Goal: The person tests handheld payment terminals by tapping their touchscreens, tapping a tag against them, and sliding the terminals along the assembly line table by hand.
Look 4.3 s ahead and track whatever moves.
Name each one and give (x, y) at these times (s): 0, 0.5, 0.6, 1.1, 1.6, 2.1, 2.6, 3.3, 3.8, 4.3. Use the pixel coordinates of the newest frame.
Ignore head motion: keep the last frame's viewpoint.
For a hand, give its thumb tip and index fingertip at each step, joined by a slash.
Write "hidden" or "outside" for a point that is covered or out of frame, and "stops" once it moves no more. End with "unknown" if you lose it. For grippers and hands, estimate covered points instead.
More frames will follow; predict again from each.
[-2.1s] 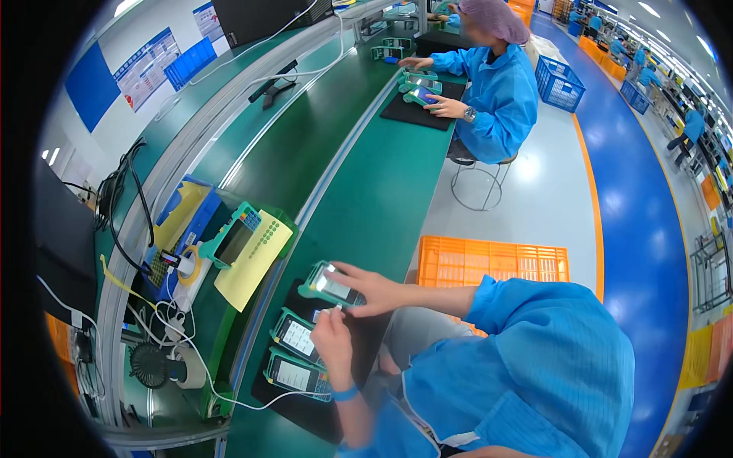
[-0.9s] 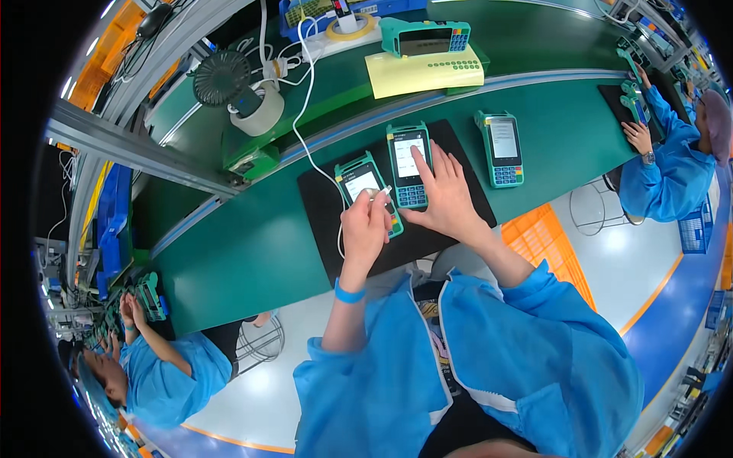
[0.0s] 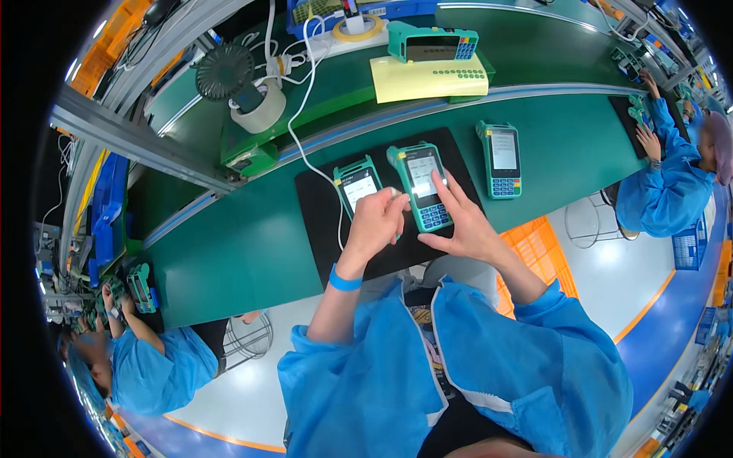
green payment terminal: (423, 185) (432, 187) (432, 187) (445, 175) (443, 176) (439, 178) (445, 177) stops
green payment terminal: (361, 190) (361, 190) (361, 190) (361, 190) (361, 190) (361, 190) (361, 190) (378, 206) (382, 206) (393, 198)
white charging cable: (302, 155) (300, 151) (298, 152) (295, 162) (297, 157) (298, 160) (275, 167) (282, 164) (278, 156) (268, 170)
left hand: (406, 199)/(405, 214) (414, 205)/(411, 217) (416, 205)/(412, 216) (455, 185)/(441, 193) (448, 188)/(437, 193) (416, 202)/(418, 212) (325, 235)/(326, 238) (366, 228)/(368, 239) (367, 230)/(369, 239) (388, 211)/(382, 219)
right hand: (427, 235)/(436, 172) (460, 80)/(460, 69) (459, 79)/(459, 71) (431, 135)/(427, 131) (427, 144)/(424, 116) (443, 207)/(452, 164) (376, 251)/(382, 192) (387, 255)/(391, 195) (470, 79)/(469, 69) (441, 110)/(439, 104)

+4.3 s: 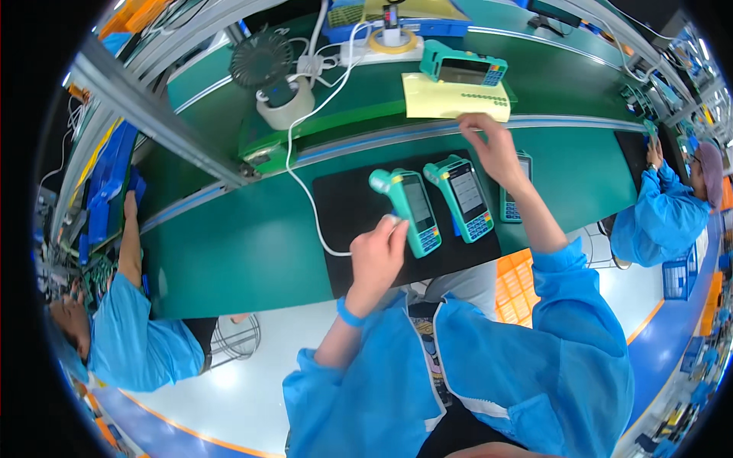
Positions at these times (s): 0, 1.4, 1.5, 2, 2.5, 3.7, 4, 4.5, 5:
green payment terminal: (515, 192) (515, 192) (515, 192) (515, 192) (549, 182) (621, 163) stops
green payment terminal: (464, 198) (464, 198) (464, 198) (464, 198) (508, 191) (606, 162) stops
green payment terminal: (411, 212) (401, 208) (395, 207) (396, 205) (443, 195) (588, 161) stops
green payment terminal: hidden hidden hidden hidden hidden (186, 252) (186, 252) (186, 252) (220, 231)
green payment terminal: hidden hidden hidden hidden hidden (160, 261) (160, 261) (160, 261) (192, 241)
green payment terminal: hidden hidden hidden hidden hidden (136, 273) (136, 273) (136, 273) (171, 253)
white charging cable: (290, 169) (316, 144) (310, 144) (279, 159) (295, 150) (268, 176) (292, 164) (316, 157) (316, 159)
black mat: (395, 223) (395, 223) (395, 223) (395, 223) (459, 213) (567, 173) stops
black mat: hidden hidden hidden hidden hidden (163, 300) (163, 300) (163, 300) (201, 271)
small blue and white tag: hidden hidden hidden hidden hidden (209, 262) (209, 262) (209, 262) (244, 244)
left hand: (407, 225)/(399, 232) (375, 235)/(377, 237) (338, 238)/(342, 232) (269, 240)/(274, 240) (269, 243)/(276, 240) (169, 278)/(169, 273) (231, 262)/(230, 257) (171, 248)/(166, 244) (167, 248)/(163, 252)
right hand: (464, 133)/(463, 126) (398, 253)/(408, 201) (394, 252)/(404, 200) (320, 278)/(308, 250) (358, 256)/(357, 237) (476, 191)/(467, 184) (365, 255)/(347, 234) (348, 233)/(339, 240) (344, 228)/(340, 236)

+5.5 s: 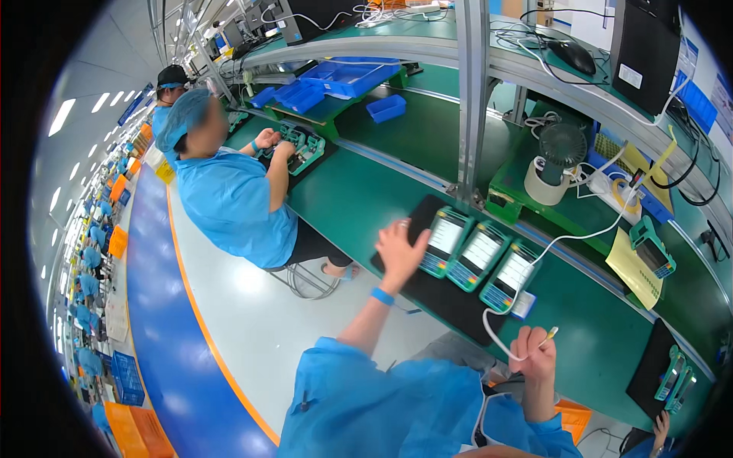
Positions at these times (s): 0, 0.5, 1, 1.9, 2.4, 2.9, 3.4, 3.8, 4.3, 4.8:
green payment terminal: (511, 276) (578, 339) (578, 339) (574, 342) (571, 343) (570, 345) (579, 348) (581, 345) (572, 345) (576, 337)
green payment terminal: (478, 255) (555, 311) stops
green payment terminal: (443, 242) (523, 295) stops
white charging cable: (544, 252) (544, 257) (550, 255) (527, 235) (527, 232) (530, 230) (518, 235) (510, 239) (523, 231) (534, 213)
black mat: (458, 286) (513, 327) stops
small blue and white tag: (523, 305) (582, 365) stops
left hand: (429, 235)/(409, 221) (499, 300)/(498, 275) (521, 323)/(528, 325) (555, 340)/(547, 344) (551, 345)/(541, 346) (551, 348)/(540, 346) (570, 354)/(560, 351) (583, 353)/(573, 350) (554, 351)/(546, 349) (476, 261)/(476, 256)
right hand: (536, 351)/(529, 353) (529, 363)/(520, 362) (526, 371)/(540, 359) (542, 363)/(585, 340) (566, 357)/(594, 333) (644, 291)/(649, 287) (632, 299)/(633, 297) (588, 311)/(588, 307) (580, 332)/(603, 317) (545, 350)/(583, 326)

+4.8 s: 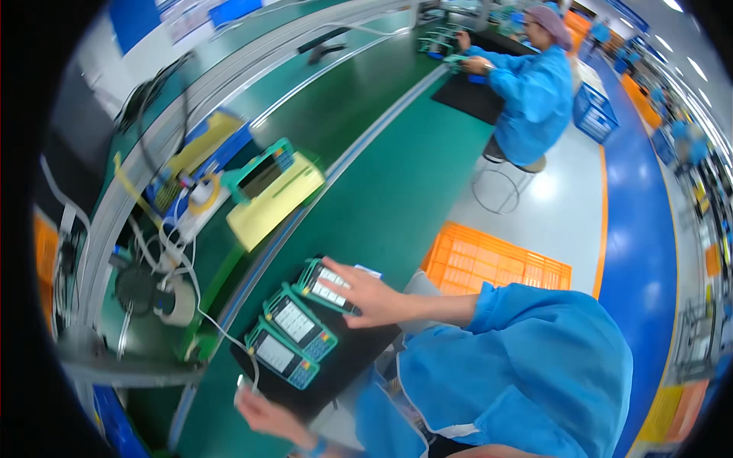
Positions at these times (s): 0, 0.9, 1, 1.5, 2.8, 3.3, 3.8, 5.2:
green payment terminal: (332, 286) (355, 229) stops
green payment terminal: (299, 323) (318, 289) (319, 289) (325, 298) (327, 296) (327, 294) (326, 277) (328, 273)
white charging cable: (206, 317) (219, 332) (220, 330) (222, 338) (220, 338) (218, 338) (224, 331) (231, 319)
left hand: (250, 390)/(248, 383) (277, 376)/(270, 368) (278, 374)/(270, 366) (312, 323)/(318, 322) (328, 318)/(330, 324) (329, 313)/(328, 320) (345, 276)/(338, 286) (258, 365)/(266, 362)
right hand: (348, 315)/(320, 279) (340, 328)/(314, 284) (338, 326)/(312, 279) (350, 332)/(327, 279) (314, 174)/(308, 166) (313, 179)/(312, 173) (309, 261)/(310, 258) (341, 298)/(330, 255)

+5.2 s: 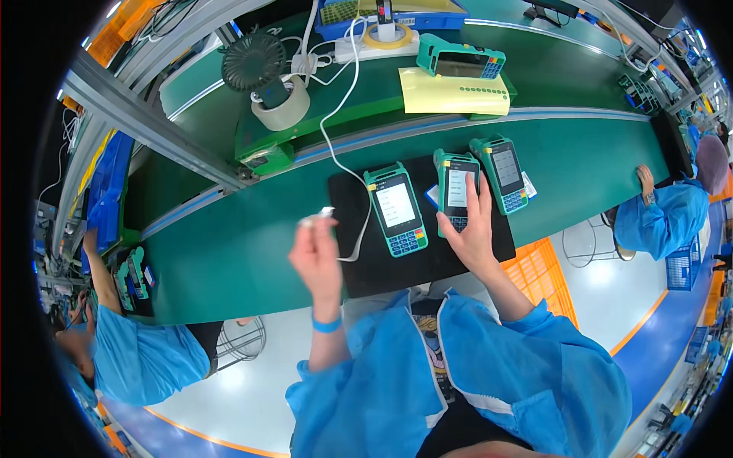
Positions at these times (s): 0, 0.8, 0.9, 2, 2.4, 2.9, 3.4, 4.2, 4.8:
green payment terminal: (396, 210) (400, 210) (400, 210) (399, 215) (399, 214) (401, 213) (411, 208) (416, 212) (397, 214)
white charging cable: (333, 158) (301, 163) (300, 160) (301, 158) (300, 157) (303, 156) (300, 164) (303, 161) (295, 166)
left hand: (325, 219)/(333, 221) (384, 231)/(383, 240) (384, 229)/(382, 237) (375, 237)/(376, 243) (374, 235)/(376, 243) (376, 235)/(377, 241) (413, 219)/(402, 226) (405, 221)/(403, 219) (266, 257)/(269, 252)
right hand: (443, 218)/(469, 177) (395, 251)/(414, 195) (394, 251)/(413, 196) (497, 105)/(499, 98) (498, 102)/(500, 94) (500, 104)/(501, 99) (436, 147)/(435, 144) (394, 180)/(390, 158) (379, 243)/(376, 199)

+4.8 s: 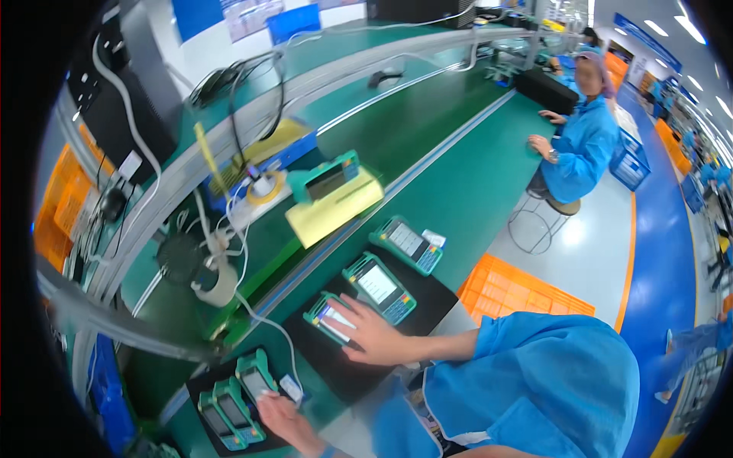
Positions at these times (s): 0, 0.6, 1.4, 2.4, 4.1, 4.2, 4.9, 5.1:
green payment terminal: (408, 245) (396, 257) (410, 226) (478, 171) (478, 171) (478, 171) hidden hidden
green payment terminal: (379, 289) (369, 297) (387, 249) (495, 228) (495, 228) (495, 228) hidden hidden
green payment terminal: (340, 322) (323, 345) (359, 273) (481, 245) (481, 245) (481, 245) hidden hidden
green payment terminal: (258, 381) (272, 370) (269, 372) (259, 377) (254, 385) (253, 385) (263, 378) (259, 381)
green payment terminal: (236, 410) (243, 400) (247, 397) (232, 382) stops
green payment terminal: (218, 421) (223, 413) (232, 409) (215, 401) stops
white charging cable: (254, 316) (233, 325) (237, 337) (196, 333) (165, 359) (165, 358) (176, 360) (182, 372)
black mat: (372, 321) (365, 330) (392, 266) (500, 211) stops
black mat: (240, 406) (264, 410) (258, 401) stops
small blue and white tag: (291, 388) (301, 372) (290, 377) hidden hidden hidden hidden hidden
left hand: (268, 396)/(269, 392) (198, 414)/(201, 413) (225, 408)/(229, 407) (168, 429)/(155, 426) (253, 378)/(259, 386) (253, 378)/(259, 386) (265, 386)/(269, 386) (266, 388)/(268, 390)
right hand: (348, 347)/(325, 316) (329, 372)/(321, 362) (346, 311)/(337, 302) (279, 407)/(253, 367) (270, 401)/(261, 364) (270, 401)/(261, 364) (278, 368)/(273, 354) (276, 312)/(269, 305)

